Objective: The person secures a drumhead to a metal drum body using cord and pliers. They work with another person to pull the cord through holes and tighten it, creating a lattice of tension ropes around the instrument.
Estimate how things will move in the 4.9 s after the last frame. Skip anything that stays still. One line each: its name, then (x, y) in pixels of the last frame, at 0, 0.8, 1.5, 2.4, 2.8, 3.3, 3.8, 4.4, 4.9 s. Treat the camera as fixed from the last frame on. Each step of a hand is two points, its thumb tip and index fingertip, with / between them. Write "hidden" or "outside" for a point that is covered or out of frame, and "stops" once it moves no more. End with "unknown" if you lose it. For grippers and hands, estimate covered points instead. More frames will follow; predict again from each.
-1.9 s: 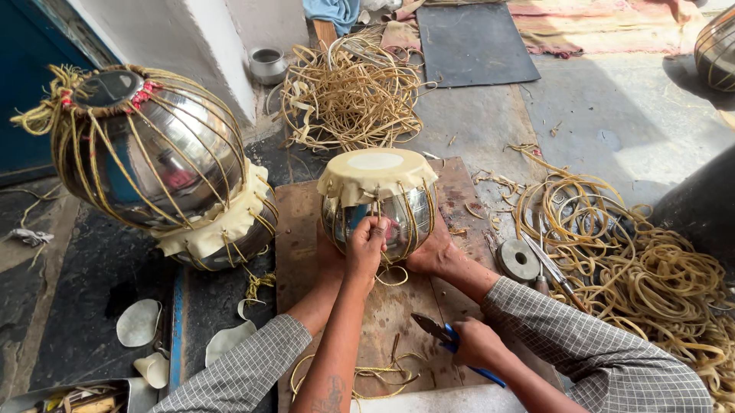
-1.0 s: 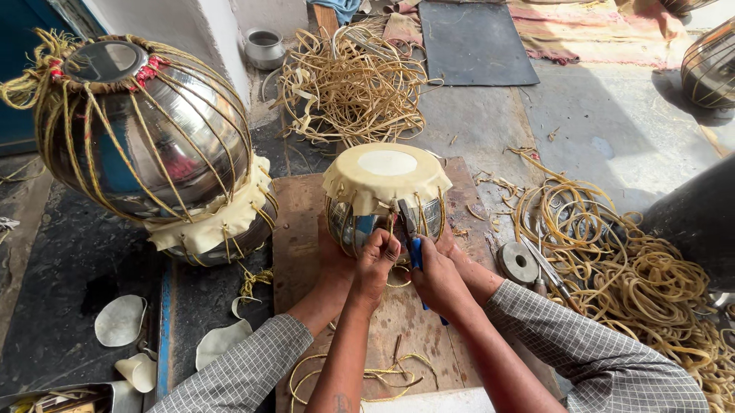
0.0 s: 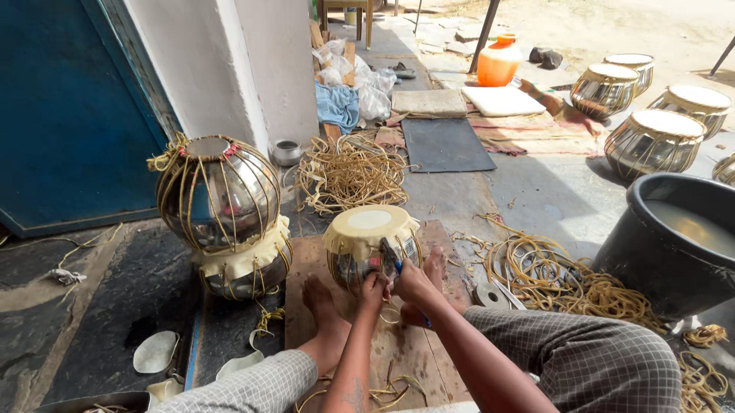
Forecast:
blue-handled pliers: (397, 264) (391, 238) (397, 254) (421, 364) (421, 364) (421, 364) (421, 364) (421, 364) (417, 378)
small steel drum with cream drumhead: (372, 247) (374, 227) (377, 233) (378, 238) (383, 241) (384, 238) (383, 234) (381, 236) (392, 234)
yellow lacing cord: (377, 390) (341, 333) (342, 347) (337, 361) (341, 367) (344, 358) (339, 357) (333, 361) (384, 369)
left hand: (385, 271)/(390, 278) (377, 245)/(345, 205) (377, 258)/(345, 207) (374, 252)/(343, 209) (343, 222)/(351, 220) (340, 213)/(355, 215) (388, 265)/(347, 214) (384, 260)/(350, 214) (350, 215)/(365, 215)
right hand: (396, 282)/(407, 272) (387, 253)/(395, 256) (394, 269)/(404, 265) (393, 246)/(397, 252) (395, 299)/(394, 314) (394, 298)/(396, 313) (385, 317)/(384, 316) (389, 263)/(394, 265) (425, 391)/(417, 363)

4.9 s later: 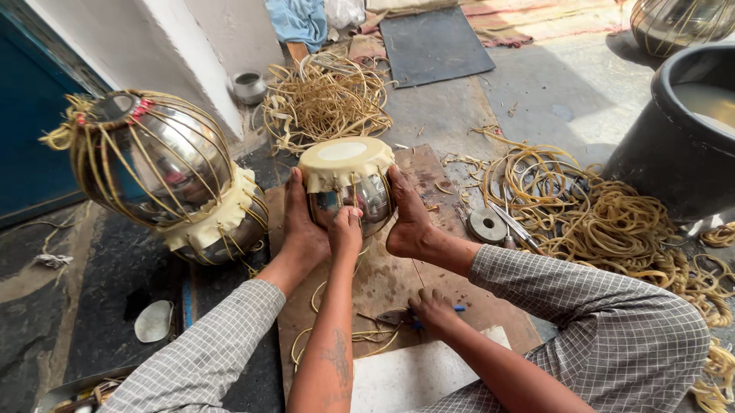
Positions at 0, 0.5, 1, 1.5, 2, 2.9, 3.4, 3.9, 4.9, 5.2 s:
blue-handled pliers: (411, 318) (404, 265) (376, 223) (368, 206) (374, 207) (420, 318) (420, 318) (420, 318) (426, 316) (410, 266)
small steel drum with cream drumhead: (349, 184) (339, 201) (345, 198) (339, 189) (344, 188) (341, 188) (338, 192) (347, 206) (365, 204) (356, 191)
yellow lacing cord: (356, 334) (352, 335) (315, 335) (310, 322) (313, 327) (319, 318) (318, 329) (352, 347) (363, 341) (318, 332)
left hand: (289, 171)/(316, 164) (339, 218)/(349, 223) (325, 203)/(299, 183) (347, 219)/(294, 181) (346, 214)/(302, 174) (334, 208)/(300, 176) (308, 201)/(285, 186) (358, 222)/(361, 233) (346, 224)/(308, 199) (364, 223)/(374, 228)
right hand: (424, 324)/(414, 299) (393, 282)/(400, 272) (375, 242)/(383, 226) (364, 216)/(365, 208) (378, 216)/(381, 217) (371, 201)/(378, 198) (377, 271)/(375, 260) (385, 237)/(385, 230) (442, 320)/(437, 313) (411, 277)/(407, 270)

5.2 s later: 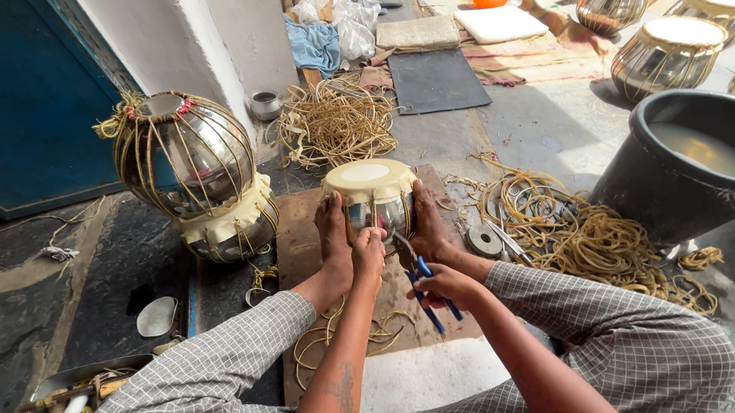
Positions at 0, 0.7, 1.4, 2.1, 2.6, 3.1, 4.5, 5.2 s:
blue-handled pliers: (418, 273) (406, 219) (394, 209) (417, 319) (417, 319) (417, 319) (424, 332) (396, 247)
yellow lacing cord: (328, 333) (328, 320) (333, 303) (337, 304) (337, 302) (335, 311) (335, 336) (330, 327)
left hand: (377, 232)/(385, 237) (377, 225)/(340, 183) (383, 221)/(340, 167) (369, 209)/(334, 175) (328, 173)/(338, 174) (318, 181)/(322, 184) (360, 239)/(325, 201) (366, 228)/(326, 188)
right hand: (419, 284)/(414, 279) (400, 231)/(404, 229) (394, 227)/(398, 227) (407, 243)/(407, 244) (396, 213)/(408, 206) (399, 273)/(398, 263) (445, 338)/(433, 324) (389, 272)/(391, 258)

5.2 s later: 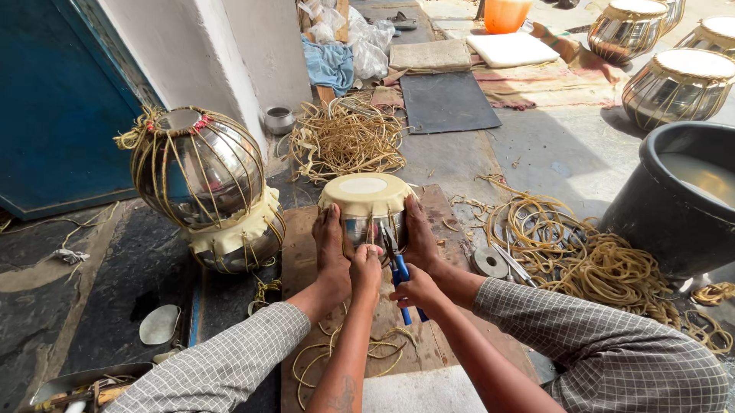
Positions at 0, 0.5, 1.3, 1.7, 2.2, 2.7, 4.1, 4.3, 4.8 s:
blue-handled pliers: (400, 268) (388, 233) (391, 223) (392, 229) (437, 355) (421, 347) (421, 347) (421, 347) (425, 353)
yellow lacing cord: (328, 349) (327, 339) (326, 316) (330, 318) (331, 331) (335, 329) (364, 353) (364, 343) (361, 360)
left hand: (371, 249)/(334, 206) (366, 228)/(332, 193) (364, 222)/(332, 178) (370, 224)/(336, 179) (351, 203)/(326, 179) (352, 201)/(331, 182) (360, 248)/(326, 214) (306, 210)/(327, 206) (347, 244)/(324, 216)
right hand: (391, 293)/(394, 279) (386, 243)/(392, 235) (391, 243)/(395, 249) (395, 248)/(401, 242) (449, 367)/(441, 363) (388, 232)/(397, 223) (377, 241)/(381, 236) (366, 281)/(363, 266) (442, 361)/(442, 350)

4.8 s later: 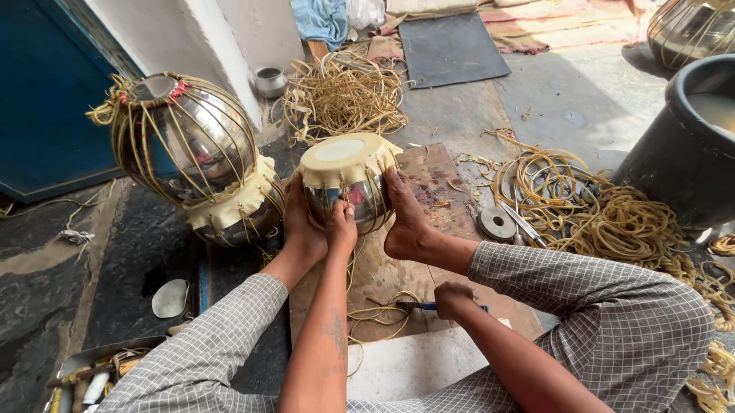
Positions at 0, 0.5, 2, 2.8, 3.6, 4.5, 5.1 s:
blue-handled pliers: (427, 306) (403, 254) (364, 183) (415, 289) stops
small steel drum with cream drumhead: (348, 182) (347, 197) (342, 165) (330, 165) (341, 159) (350, 169) (349, 172)
yellow lacing cord: (359, 319) (362, 331) (314, 288) (312, 293) (328, 293) (361, 306) (365, 303)
left hand: (336, 205)/(310, 179) (302, 186)/(322, 189) (292, 148)/(309, 149) (285, 157)/(299, 156) (303, 153)/(300, 150) (357, 207)/(306, 170) (357, 217)/(300, 172)
right hand: (444, 313)/(444, 303) (400, 266)/(398, 250) (373, 202)/(376, 196) (383, 213)/(385, 212) (378, 243)/(378, 235) (369, 201)/(378, 196) (425, 305)/(426, 286)

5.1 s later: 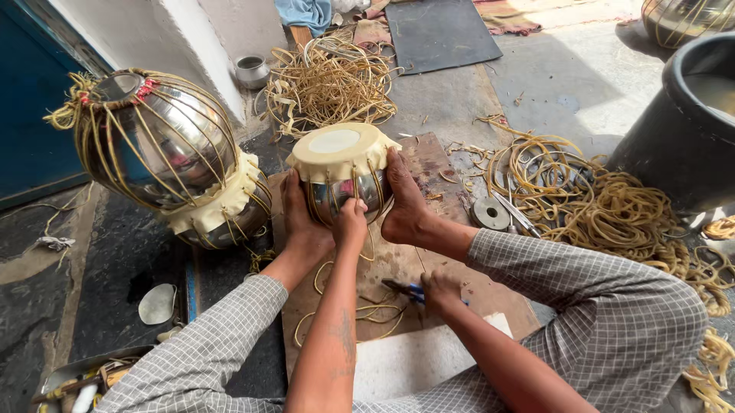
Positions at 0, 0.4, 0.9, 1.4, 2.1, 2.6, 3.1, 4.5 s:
blue-handled pliers: (416, 293) (415, 267) (384, 220) (384, 195) (375, 188) (380, 190) (436, 310) (412, 275)
small steel drum with cream drumhead: (342, 173) (343, 189) (355, 179) (352, 178) (355, 177) (362, 174) (352, 179) (356, 171)
yellow lacing cord: (362, 309) (363, 327) (317, 322) (313, 318) (317, 303) (327, 302) (325, 309) (329, 299)
left hand: (352, 220)/(291, 175) (299, 182)/(320, 192) (353, 208)/(312, 178) (362, 212)/(311, 171) (363, 202)/(308, 155) (359, 201)/(315, 156) (311, 169)/(319, 165) (362, 203)/(315, 156)
right hand: (424, 304)/(425, 285) (407, 274)/(408, 273) (384, 237)/(385, 216) (391, 208)/(390, 182) (387, 213)/(386, 212) (391, 219)/(393, 216) (458, 324)/(451, 316) (387, 177)/(395, 176)

